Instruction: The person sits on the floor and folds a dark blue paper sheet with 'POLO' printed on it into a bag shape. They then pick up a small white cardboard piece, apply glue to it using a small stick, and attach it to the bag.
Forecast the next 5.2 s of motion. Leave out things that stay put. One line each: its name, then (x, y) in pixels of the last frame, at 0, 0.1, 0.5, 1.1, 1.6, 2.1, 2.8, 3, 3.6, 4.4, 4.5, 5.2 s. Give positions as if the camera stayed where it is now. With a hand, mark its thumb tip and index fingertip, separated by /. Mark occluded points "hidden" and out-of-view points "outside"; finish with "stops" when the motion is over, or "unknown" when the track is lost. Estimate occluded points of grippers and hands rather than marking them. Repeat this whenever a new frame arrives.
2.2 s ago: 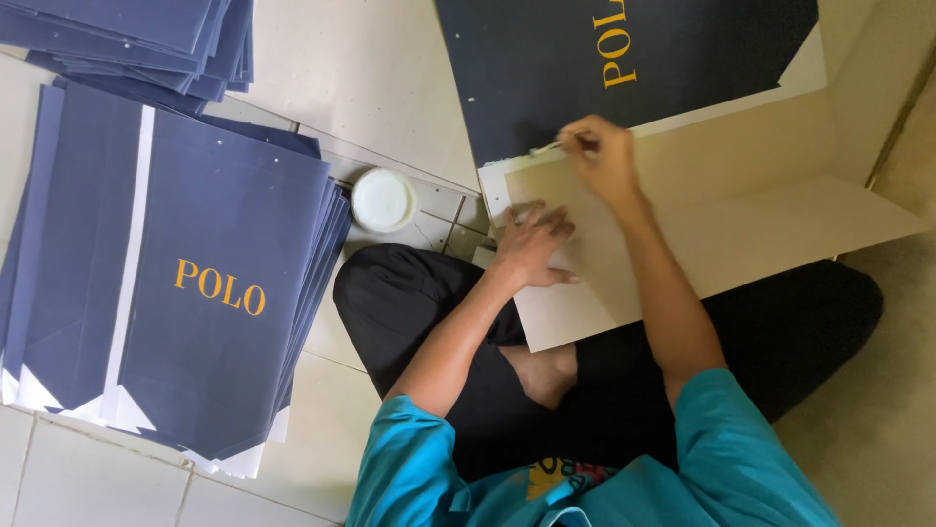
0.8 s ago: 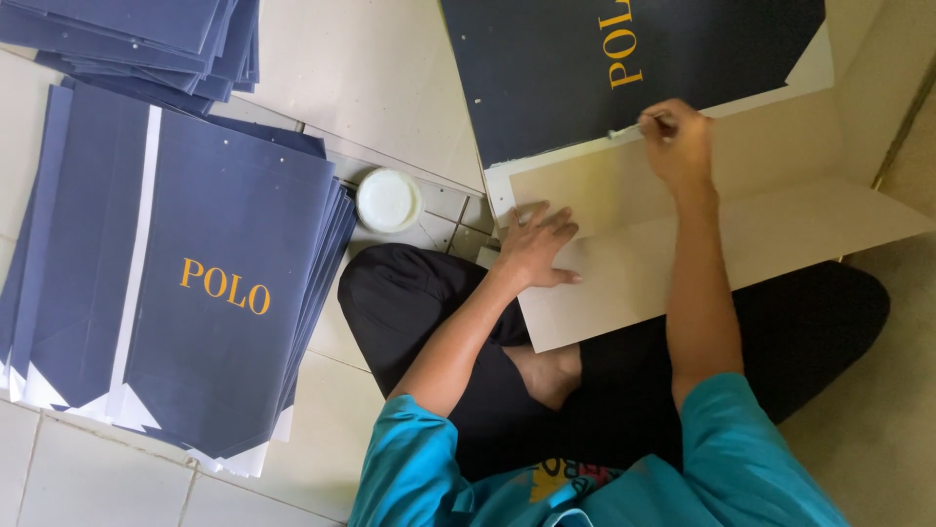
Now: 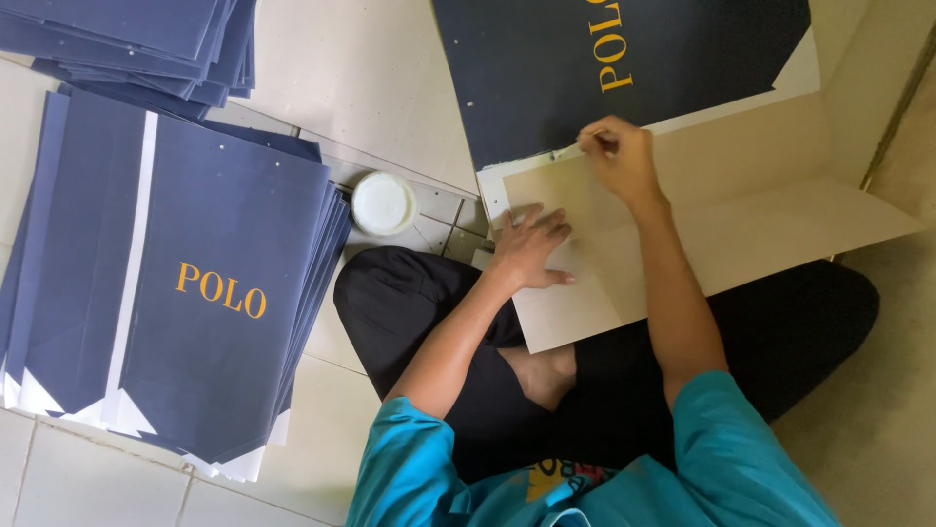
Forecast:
small white glue stick: (575, 146) (587, 145) (590, 142) (516, 153) (396, 187) (398, 169) (698, 104) (734, 110) (670, 116) (654, 122) (659, 122) (697, 109)
left hand: (571, 280)/(569, 231) (571, 280)/(569, 231) (571, 279)/(570, 230) (570, 272)/(569, 230) (575, 258)/(561, 228) (577, 270)/(558, 231) (594, 257)/(572, 223) (606, 244)/(587, 220) (622, 251)/(612, 210) stops
right hand: (585, 131)/(588, 134) (595, 130)/(597, 132) (604, 125)/(607, 127) (521, 145)/(525, 135) (392, 187)/(383, 182) (397, 156)/(401, 149) (722, 83)/(723, 79) (745, 95)/(749, 92) (673, 105)/(678, 102) (663, 110)/(665, 107) (668, 108)/(667, 106) (701, 98)/(702, 94)

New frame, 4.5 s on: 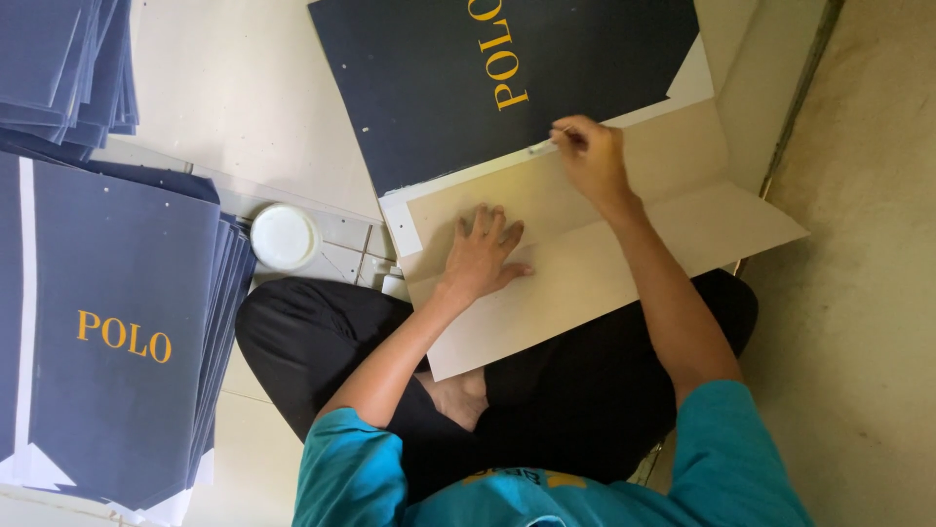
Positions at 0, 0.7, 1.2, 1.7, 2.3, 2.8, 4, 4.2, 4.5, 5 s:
small white glue stick: (548, 142) (584, 127) (576, 130) (580, 129) (582, 124) (582, 126) (584, 124) (561, 130) (587, 124) (509, 158)
left hand: (530, 269)/(520, 227) (530, 270)/(520, 227) (529, 270)/(519, 228) (529, 270)/(520, 228) (530, 270)/(520, 227) (529, 270)/(519, 225) (528, 270)/(520, 227) (528, 270)/(520, 227) (528, 269)/(520, 227) (492, 241)/(498, 224)
right hand: (555, 129)/(556, 126) (587, 116)/(587, 113) (581, 119)/(579, 115) (587, 118)/(587, 114) (592, 113)/(594, 110) (594, 114)/(597, 110) (591, 113)/(592, 111) (574, 118)/(576, 115) (599, 112)/(600, 106) (516, 149)/(522, 145)

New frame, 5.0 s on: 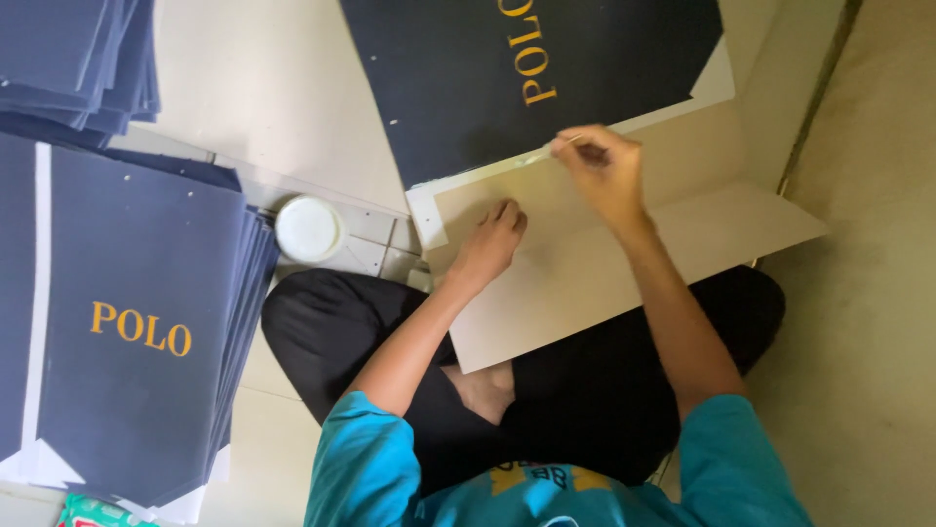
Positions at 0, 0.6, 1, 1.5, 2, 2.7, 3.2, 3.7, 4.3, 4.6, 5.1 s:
small white glue stick: (546, 151) (423, 180) (481, 163) (515, 154) (471, 175) (482, 167) (496, 161) (511, 155) (539, 144) (561, 139) (544, 145)
right hand: (554, 142)/(559, 138) (430, 166)/(431, 160) (495, 152)/(493, 147) (523, 147)/(521, 143) (481, 163)/(483, 160) (492, 155)/(493, 152) (509, 147)/(512, 148) (523, 141)/(527, 142) (550, 134)/(556, 132) (571, 128)/(574, 129) (553, 131)/(554, 135)

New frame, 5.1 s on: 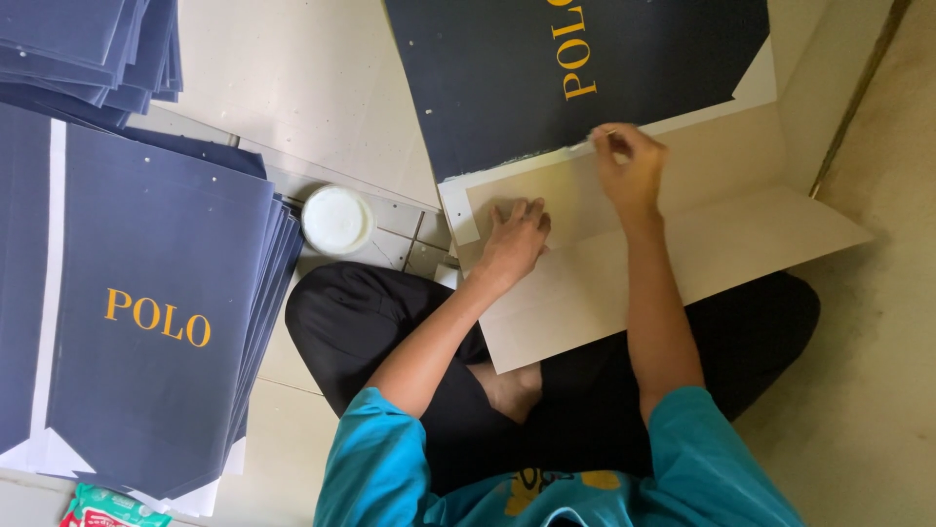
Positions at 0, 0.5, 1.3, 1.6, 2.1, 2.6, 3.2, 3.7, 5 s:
small white glue stick: (586, 142) (583, 142) (584, 142) (567, 146) (543, 153) (670, 112) (510, 166) (492, 169) (463, 172)
left hand: (541, 249)/(544, 223) (540, 248)/(544, 222) (540, 248)/(545, 223) (539, 250)/(545, 224) (538, 248)/(546, 224) (499, 230)/(494, 209) (475, 245)/(449, 208) (481, 245)/(452, 204) (483, 240)/(459, 208)
right hand: (597, 128)/(597, 132) (594, 126)/(595, 130) (597, 127)/(595, 132) (576, 132)/(578, 137) (563, 135)/(563, 141) (698, 111)/(698, 112) (513, 154)/(518, 154) (496, 154)/(499, 153) (471, 160)/(474, 159)

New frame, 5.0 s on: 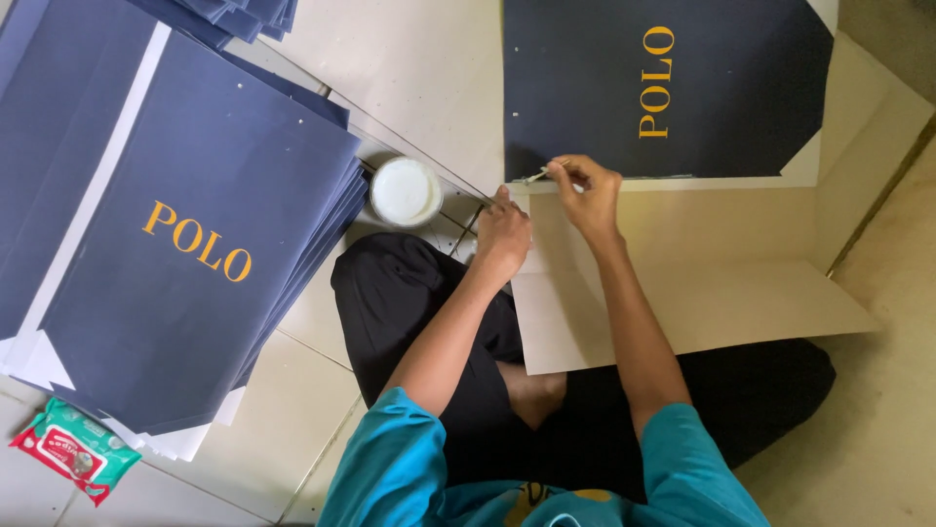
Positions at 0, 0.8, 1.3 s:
small white glue stick: (540, 174) (543, 178) (563, 179)
right hand: (551, 165)/(554, 164) (557, 164)/(559, 163) (581, 164)/(582, 167)

